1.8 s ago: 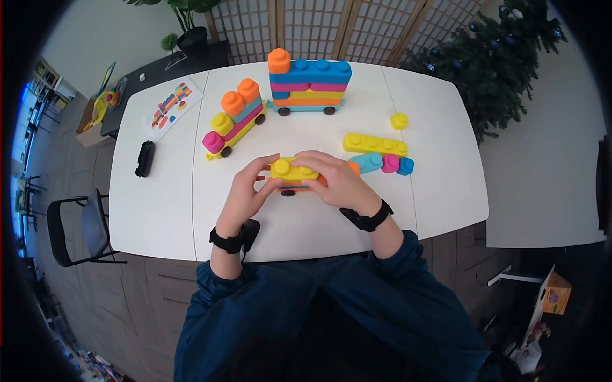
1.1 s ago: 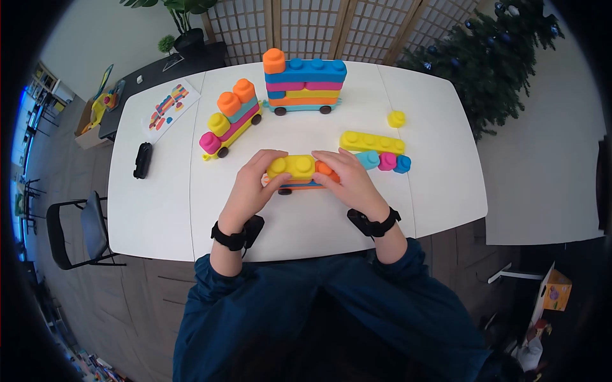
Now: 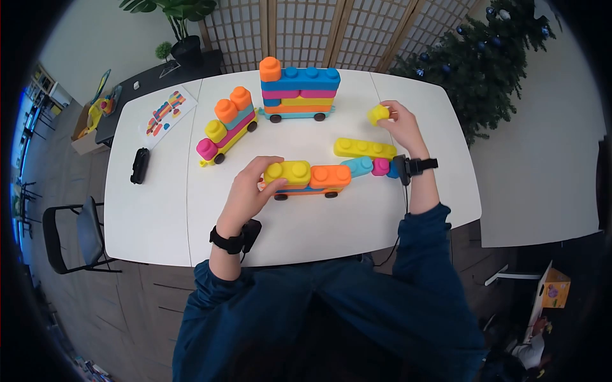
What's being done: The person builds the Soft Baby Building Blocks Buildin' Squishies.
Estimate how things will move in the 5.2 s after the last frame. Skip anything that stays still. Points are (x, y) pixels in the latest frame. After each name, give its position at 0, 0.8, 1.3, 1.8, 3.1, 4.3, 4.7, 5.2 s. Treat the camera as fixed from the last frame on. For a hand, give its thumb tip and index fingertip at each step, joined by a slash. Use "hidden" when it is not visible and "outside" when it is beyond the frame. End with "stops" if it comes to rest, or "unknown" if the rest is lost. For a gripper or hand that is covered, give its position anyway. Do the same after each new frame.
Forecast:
yellow single-stud block: (379, 115) (319, 170) (318, 170) (317, 170) (314, 168) (314, 169) (315, 169) (315, 177)
blue single-stud block: (393, 169) (393, 169) (393, 169) hidden (335, 169) (336, 167) (337, 167) (338, 174)
long yellow four-stud block: (365, 148) (365, 148) (365, 148) (365, 148) (365, 148) (365, 148) (367, 135) (308, 157)
left hand: (285, 179)/(280, 158) (281, 179)/(279, 158) (283, 179)/(278, 158) (281, 178)/(276, 157) (277, 176)/(271, 156) (278, 177)/(272, 156) (277, 177)/(272, 156) (257, 164)/(252, 136)
right hand: (378, 122)/(381, 105) (328, 180)/(319, 159) (325, 181)/(320, 158) (366, 154)/(369, 143) (334, 174)/(334, 156) (386, 149)/(389, 141) (391, 133)/(399, 127) (344, 150)/(350, 140)

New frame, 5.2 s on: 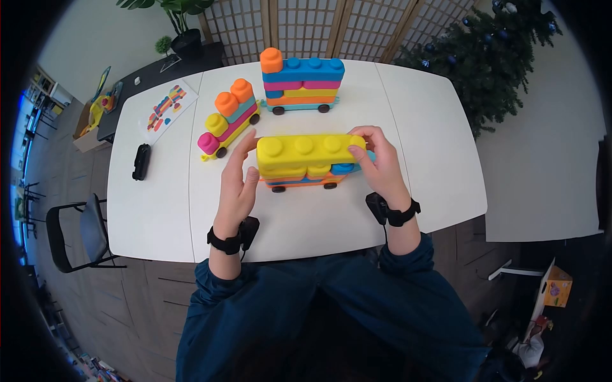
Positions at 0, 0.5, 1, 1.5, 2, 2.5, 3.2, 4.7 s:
long yellow four-stud block: (311, 151) (308, 156) (307, 158) (308, 158) (309, 158) (309, 159) hidden (309, 168)
light blue two-stud block: (361, 163) (361, 163) (361, 163) (361, 163) (365, 160) (341, 128) (310, 152) (314, 151)
pink single-stud block: (387, 157) (387, 157) (387, 157) (387, 157) (387, 157) (387, 157) (387, 157) (357, 148)
left hand: (258, 159)/(252, 130) (264, 161)/(265, 142) (264, 161)/(263, 146) (266, 161)/(264, 144) (273, 165)/(267, 142) (274, 165)/(268, 143) unknown
right hand: (348, 144)/(355, 133) (341, 153)/(350, 139) (339, 153)/(348, 141) (340, 154)/(347, 140) (366, 167)/(366, 148) (347, 140)/(349, 112) (318, 163)/(308, 137) (355, 162)/(358, 132)

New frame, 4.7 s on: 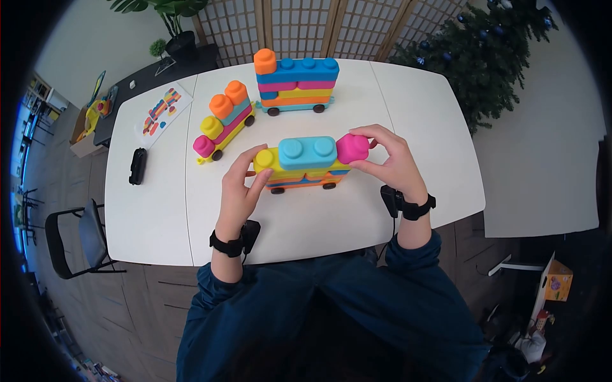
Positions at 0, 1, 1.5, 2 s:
orange wheeled block train car: (303, 182) (307, 178) (371, 139) (368, 132)
yellow single-stud block: (317, 174) (325, 170) (384, 132) (379, 122)
blue single-stud block: (339, 172) (348, 171) (398, 143) (393, 133)
long yellow four-stud block: (304, 169) (313, 164) (384, 121) (381, 110)
light blue two-stud block: (308, 152) (320, 146) (392, 106) (386, 92)
pink single-stud block: (352, 148) (360, 149) (417, 129) (410, 115)
left hand: (270, 166)/(265, 144) (277, 162)/(268, 138) (371, 108)/(354, 78) (370, 95)/(347, 70)
right hand: (351, 161)/(353, 132) (338, 182)/(335, 159) (383, 151)/(391, 136) (378, 144)/(389, 125)

